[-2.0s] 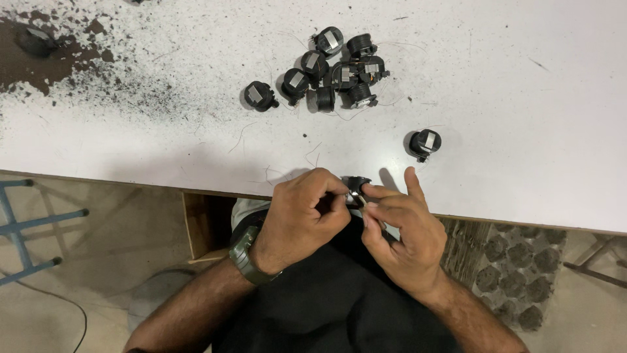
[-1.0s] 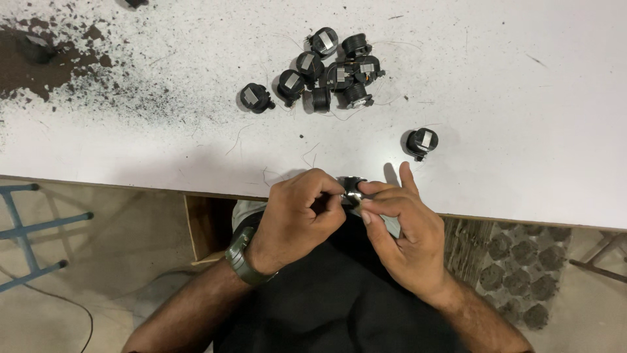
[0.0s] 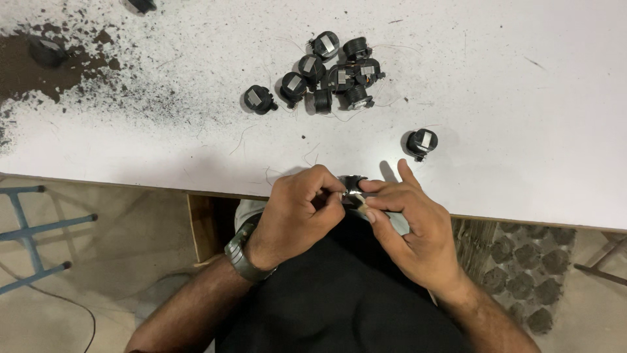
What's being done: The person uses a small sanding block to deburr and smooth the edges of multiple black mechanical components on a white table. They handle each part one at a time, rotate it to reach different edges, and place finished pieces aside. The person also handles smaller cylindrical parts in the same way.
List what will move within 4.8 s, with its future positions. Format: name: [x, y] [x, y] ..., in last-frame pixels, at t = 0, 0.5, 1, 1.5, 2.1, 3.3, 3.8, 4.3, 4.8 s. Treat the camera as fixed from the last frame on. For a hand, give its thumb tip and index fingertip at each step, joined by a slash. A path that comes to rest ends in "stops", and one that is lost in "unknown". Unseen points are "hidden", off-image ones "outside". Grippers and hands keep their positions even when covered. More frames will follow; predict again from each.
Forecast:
small blade tool with cream taped handle: [362, 201] [411, 185] [385, 224] [385, 251] [378, 254] [507, 167] [416, 166] [373, 157] [371, 160]
black round component with metal tab: [353, 188] [361, 186] [362, 201] [365, 213] [362, 215] [486, 168] [500, 140] stops
black round component with metal tab: [422, 142] [422, 142] [422, 142] [422, 142] [422, 142] [422, 142] [392, 157] [361, 173] [354, 179]
left hand: [339, 197]/[337, 196] [350, 201]/[358, 169] [355, 222]/[363, 189] [351, 231]/[366, 199] [346, 234]/[366, 202] [409, 182]/[401, 145] [359, 168]/[356, 155] [335, 199]/[363, 170] [347, 199]/[352, 185]
right hand: [372, 212]/[372, 206] [419, 194]/[426, 187] [386, 232]/[400, 211] [382, 253]/[399, 244] [374, 261]/[388, 255] [465, 177]/[492, 166] [404, 194]/[405, 174] [354, 194]/[367, 165] [351, 197]/[363, 169]

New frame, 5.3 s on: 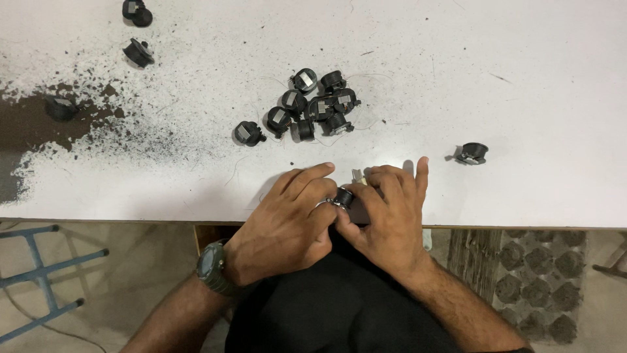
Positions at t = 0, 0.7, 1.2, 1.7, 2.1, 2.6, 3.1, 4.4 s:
small blade tool with cream taped handle: [360, 178] [364, 224] [362, 223] [360, 225] [360, 220] [360, 213] [362, 178] [351, 227]
left hand: [320, 230]/[324, 219] [337, 211]/[327, 198] [331, 209]/[330, 205] [330, 208]/[328, 205] [330, 208]/[329, 206] [328, 208]/[323, 189] [323, 207]/[321, 198] [327, 213]/[318, 210]
right hand: [339, 211]/[350, 187] [359, 224]/[366, 214] [352, 217]/[357, 209] [351, 220]/[356, 214] [348, 223]/[350, 223] [355, 217]/[352, 213] [345, 211]/[356, 189] [347, 230]/[348, 220]

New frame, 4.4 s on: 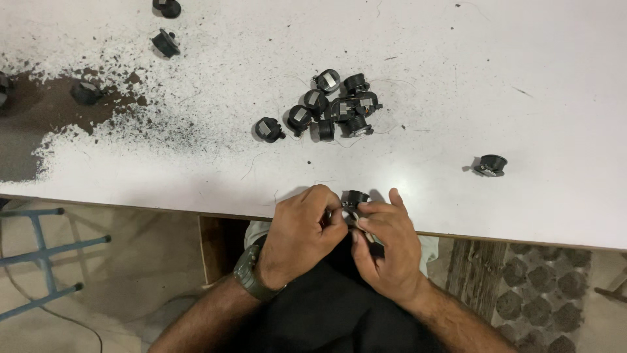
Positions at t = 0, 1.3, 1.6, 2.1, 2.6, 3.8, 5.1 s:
small blade tool with cream taped handle: [362, 230] [368, 174] [373, 183] [386, 209] [371, 230] hidden [371, 186]
black round component with metal tab: [356, 202] [485, 80] stops
black round component with metal tab: [355, 125] [347, 196] [348, 199] [354, 198] [354, 199] [352, 197] [349, 201]
left hand: [339, 215]/[332, 211] [341, 209]/[342, 181] [337, 217]/[359, 188] [339, 212]/[340, 203] [342, 214]/[345, 211] [340, 211]/[342, 205] [328, 213]/[331, 205]
right hand: [358, 234]/[360, 223] [350, 220]/[361, 183] [356, 216]/[367, 191] [372, 219]/[376, 211] [359, 224]/[364, 219] [357, 222]/[354, 216] [348, 217]/[359, 195]

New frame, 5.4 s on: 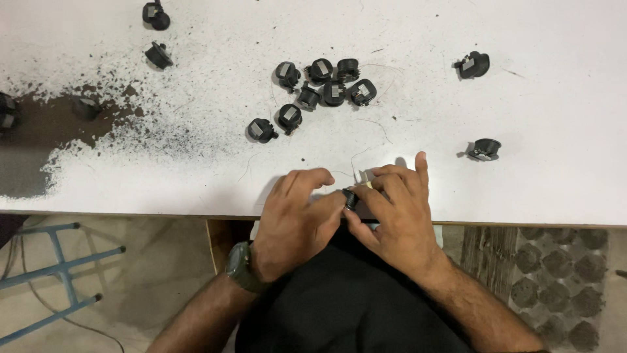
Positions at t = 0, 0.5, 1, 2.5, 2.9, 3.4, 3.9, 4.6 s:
small blade tool with cream taped handle: [363, 181] [378, 204] hidden [368, 170] [369, 171] [399, 183] [371, 216] [367, 215]
black round component with metal tab: [350, 199] [348, 199] [352, 199] [422, 125] stops
black round component with metal tab: [261, 130] [261, 130] [261, 130] [348, 193] [350, 191] [352, 186] stops
left hand: [334, 213]/[338, 200] [335, 209]/[327, 207] [335, 210]/[330, 206] [344, 218]/[366, 201] [340, 221]/[347, 212] [346, 235]/[332, 212] [338, 204]/[340, 195] [336, 201]/[334, 197]
right hand: [348, 215]/[356, 190] [363, 219]/[363, 211] [358, 221]/[356, 215] [361, 209]/[359, 181] [356, 206]/[363, 182] [376, 201]/[381, 188] [361, 213]/[363, 203] [359, 212]/[361, 204]

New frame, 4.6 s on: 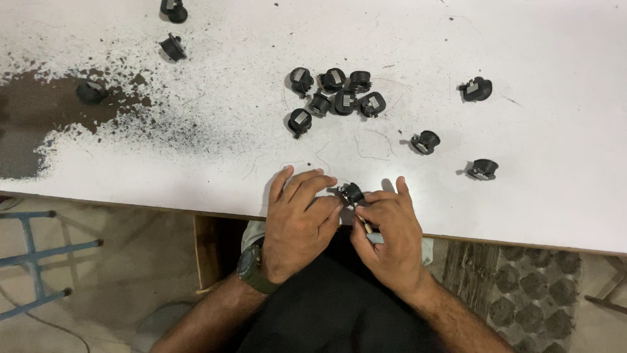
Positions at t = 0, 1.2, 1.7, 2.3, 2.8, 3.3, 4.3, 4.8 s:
small blade tool with cream taped handle: [365, 225] hidden hidden [371, 183] [363, 189] [380, 215] [375, 181] [359, 192]
black round component with metal tab: [351, 194] [347, 193] [348, 195] [345, 195] [346, 202] [345, 201] [344, 201] [337, 205]
left hand: [336, 208]/[334, 204] [333, 205]/[334, 202] [334, 206]/[335, 194] [327, 204]/[329, 186] [333, 212]/[335, 201] [330, 212]/[322, 211] [334, 217]/[327, 200] [332, 217]/[333, 208]
right hand: [358, 221]/[361, 213] [354, 225]/[356, 222] [357, 219]/[352, 213] [351, 211]/[360, 191] [346, 220]/[354, 200] [361, 225]/[361, 214] [354, 222]/[363, 189] [346, 223]/[351, 199]

